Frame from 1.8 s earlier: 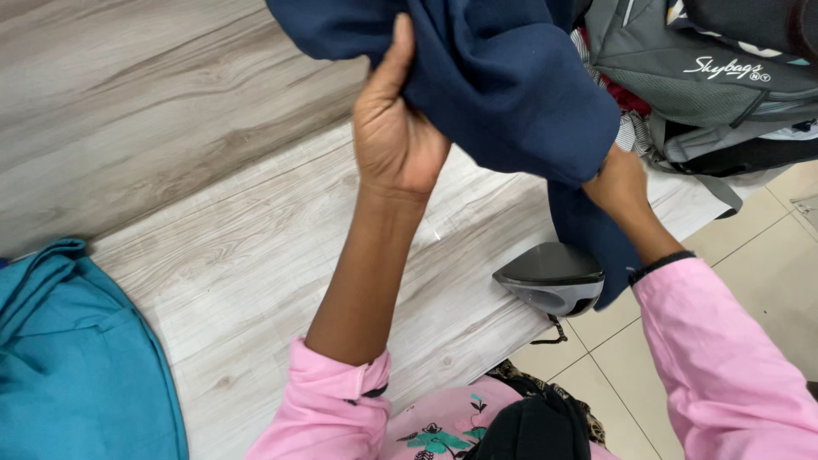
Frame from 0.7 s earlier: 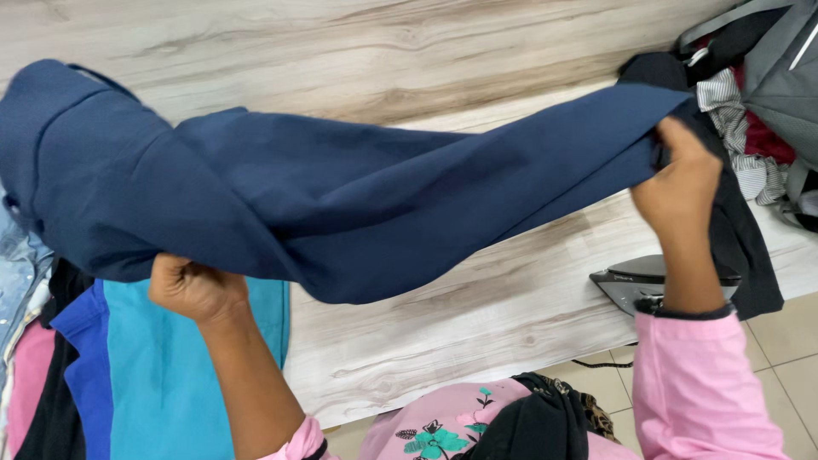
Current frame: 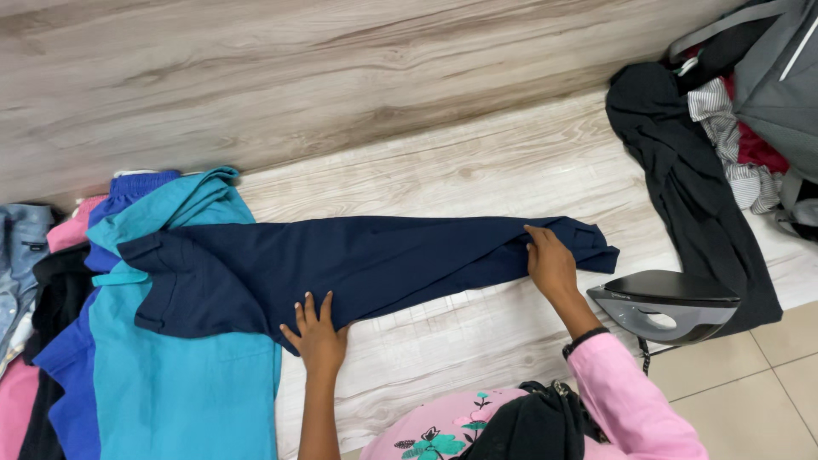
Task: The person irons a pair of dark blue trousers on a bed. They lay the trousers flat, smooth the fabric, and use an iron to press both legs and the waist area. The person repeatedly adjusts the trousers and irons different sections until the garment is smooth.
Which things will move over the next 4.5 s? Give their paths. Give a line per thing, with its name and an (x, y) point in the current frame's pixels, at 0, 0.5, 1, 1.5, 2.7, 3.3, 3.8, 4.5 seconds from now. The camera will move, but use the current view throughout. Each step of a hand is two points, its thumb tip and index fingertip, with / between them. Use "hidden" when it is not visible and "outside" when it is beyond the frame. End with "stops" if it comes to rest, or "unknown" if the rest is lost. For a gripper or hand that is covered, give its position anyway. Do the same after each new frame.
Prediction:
dark blue trousers: (358, 266) (354, 265) (363, 263) (352, 262) (375, 278) (378, 272) (442, 265) (449, 257)
left hand: (350, 325)/(329, 291) (327, 330)/(310, 293) (323, 326)/(320, 292) (286, 339)/(254, 320) (268, 326)/(258, 309) (271, 324)/(263, 304) (401, 325)/(394, 317) (401, 305)/(384, 285)
right hand: (528, 245)/(526, 224) (543, 221)/(535, 209) (569, 218)/(564, 195) (561, 238)/(546, 260) (529, 245)/(527, 257) (588, 171)/(590, 176) (631, 161)/(653, 149) (652, 330)/(687, 318)

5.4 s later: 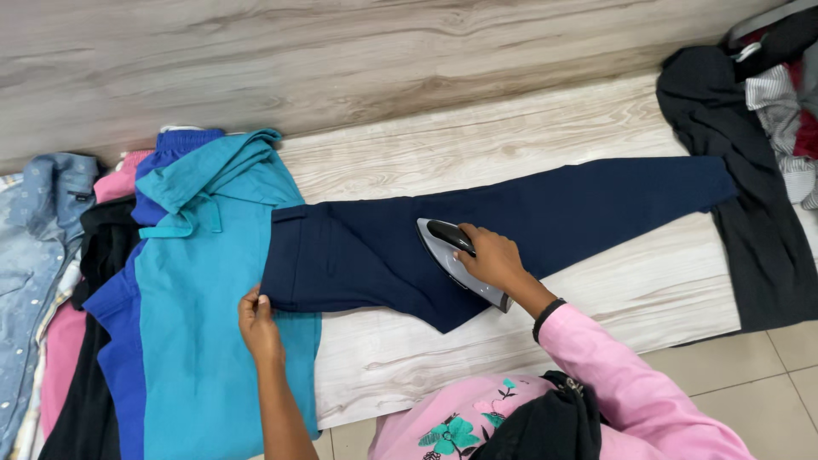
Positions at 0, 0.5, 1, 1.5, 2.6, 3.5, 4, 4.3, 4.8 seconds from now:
dark blue trousers: (486, 224) (486, 222) (485, 227) (480, 230) (474, 237) (473, 236) (468, 249) stops
grey and black iron: (458, 259) (436, 259) (400, 251) (369, 240) (339, 265) (396, 305) (384, 314) (453, 275) (424, 242)
left hand: (266, 298)/(265, 289) (276, 311)/(277, 298) (294, 317)/(283, 304) (291, 320)/(289, 310) (284, 315)/(283, 309) (264, 314)/(274, 312) (261, 311)/(270, 310) (267, 301)/(253, 295) (366, 254)/(357, 227)
right hand: (456, 255)/(462, 229) (438, 257)/(442, 230) (396, 242)/(407, 218) (363, 238)/(370, 212) (334, 268)/(332, 238) (410, 314)/(399, 287) (382, 325)/(376, 295) (450, 264)/(464, 240) (425, 247)/(429, 218)

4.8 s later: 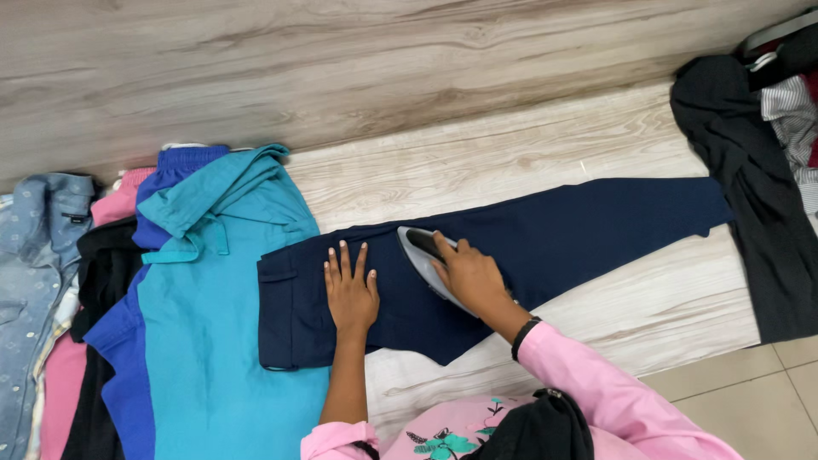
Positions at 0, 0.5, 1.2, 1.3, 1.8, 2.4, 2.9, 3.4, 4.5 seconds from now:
dark blue trousers: (492, 240) (492, 240) (492, 240) (492, 240) (492, 240) (492, 240) (492, 240) (492, 240) (523, 206)
grey and black iron: (437, 264) (521, 245) (587, 251) (588, 254) (546, 242) (599, 257) (668, 259) (644, 304) (648, 317)
left hand: (374, 271)/(364, 244) (385, 273)/(370, 245) (394, 290)/(383, 262) (401, 289)/(387, 262) (457, 285)/(440, 258) (457, 285)/(439, 257) (462, 285)/(440, 258) (523, 306)/(534, 274) (409, 234)/(420, 203)
right hand: (435, 264)/(439, 234) (515, 226)/(526, 205) (583, 230)/(601, 212) (582, 231)/(599, 213) (537, 228)/(547, 202) (588, 242)/(600, 217) (655, 284)/(667, 256) (637, 352)/(637, 330) (730, 155)/(709, 127)

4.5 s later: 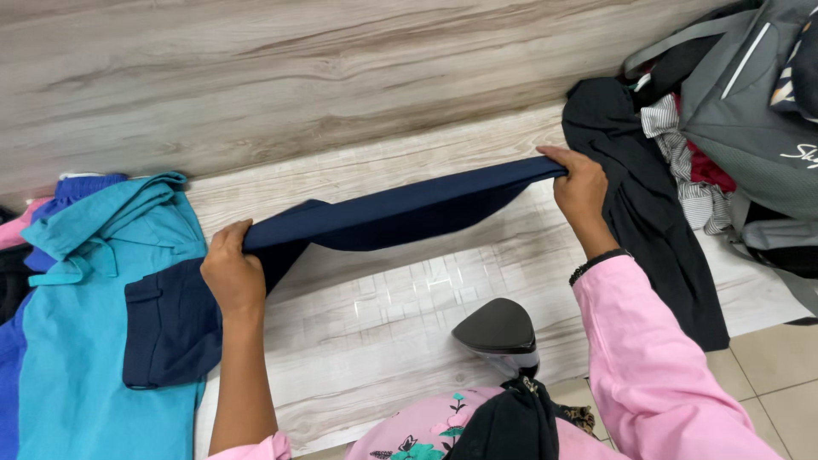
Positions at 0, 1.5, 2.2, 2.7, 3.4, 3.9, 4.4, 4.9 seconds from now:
dark blue trousers: (345, 224) (355, 273) stops
grey and black iron: (498, 335) (417, 289) (429, 264) (455, 262) (475, 263) (529, 255) (582, 257) (589, 264)
left hand: (238, 252)/(248, 221) (372, 289)/(359, 262) (371, 286)/(357, 260) (371, 277)/(355, 256) (414, 261)/(405, 233) (413, 261)/(405, 234) (409, 264)/(402, 237) (515, 291)/(514, 279)
right hand: (565, 174)/(540, 147) (402, 272)/(415, 258) (415, 244)/(433, 223) (444, 242)/(462, 232) (467, 246)/(484, 225) (522, 236)/(540, 223) (578, 235)/(601, 228) (587, 242)/(608, 235)

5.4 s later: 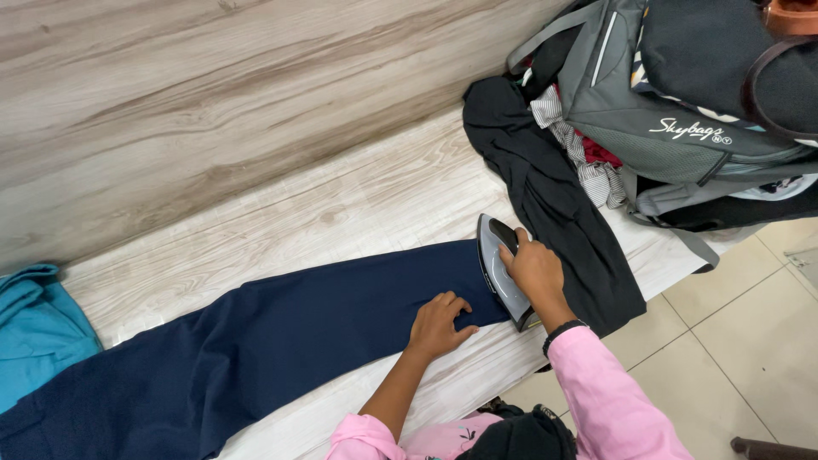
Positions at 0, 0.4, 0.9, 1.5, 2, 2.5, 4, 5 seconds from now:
dark blue trousers: (275, 342) (275, 342) (259, 350) (282, 332) stops
grey and black iron: (506, 268) (510, 259) (525, 286) (353, 341) (339, 303) (350, 323) (432, 298) (510, 270)
left hand: (477, 332)/(466, 312) (473, 310)/(467, 305) (289, 291)/(305, 275) (305, 356)/(290, 328) (299, 367)/(284, 338) (309, 332)/(298, 308) (356, 316)/(347, 288) (358, 319)/(351, 290)
right hand: (502, 247)/(520, 234) (505, 247)/(523, 235) (521, 275)/(546, 256) (338, 333)/(346, 294) (324, 286)/(337, 257) (332, 307)/(346, 276) (419, 283)/(429, 253) (503, 252)/(518, 228)

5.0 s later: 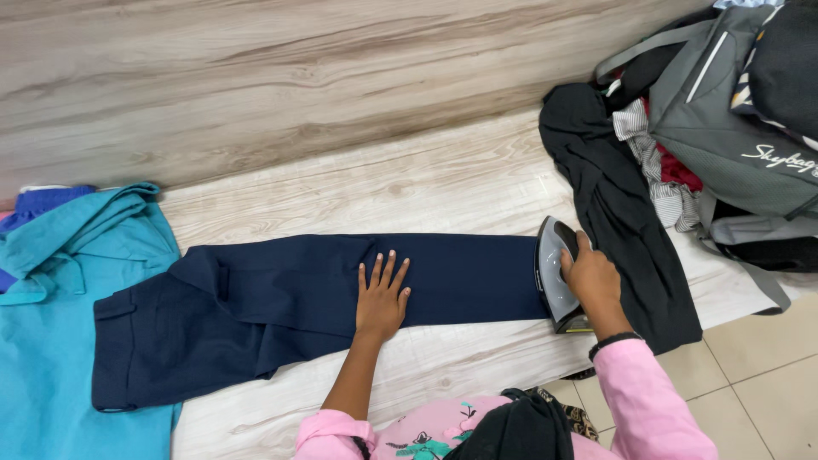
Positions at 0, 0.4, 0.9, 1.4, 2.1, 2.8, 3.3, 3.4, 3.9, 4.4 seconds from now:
dark blue trousers: (332, 294) (332, 294) (332, 294) (332, 294) (327, 284) (319, 305) (318, 304) (318, 304) (318, 304) (343, 289)
grey and black iron: (564, 272) (573, 274) (584, 276) (580, 272) (371, 309) (512, 299) (285, 343) (233, 347) (267, 323) (267, 323)
left hand: (408, 287)/(407, 259) (409, 287)/(407, 259) (409, 287)/(409, 260) (391, 286)/(372, 263) (353, 276)/(351, 274) (205, 278)/(202, 275) (300, 313)/(284, 293) (302, 322)/(288, 297) (297, 317)/(287, 298) (345, 310)/(322, 284)
right hand: (562, 252)/(581, 232) (570, 254)/(591, 235) (577, 254)/(600, 237) (577, 247)/(597, 229) (405, 279)/(414, 249) (540, 266)/(556, 241) (387, 287)/(400, 255) (352, 291)/(364, 257) (477, 300)/(513, 267) (569, 224)/(575, 223)

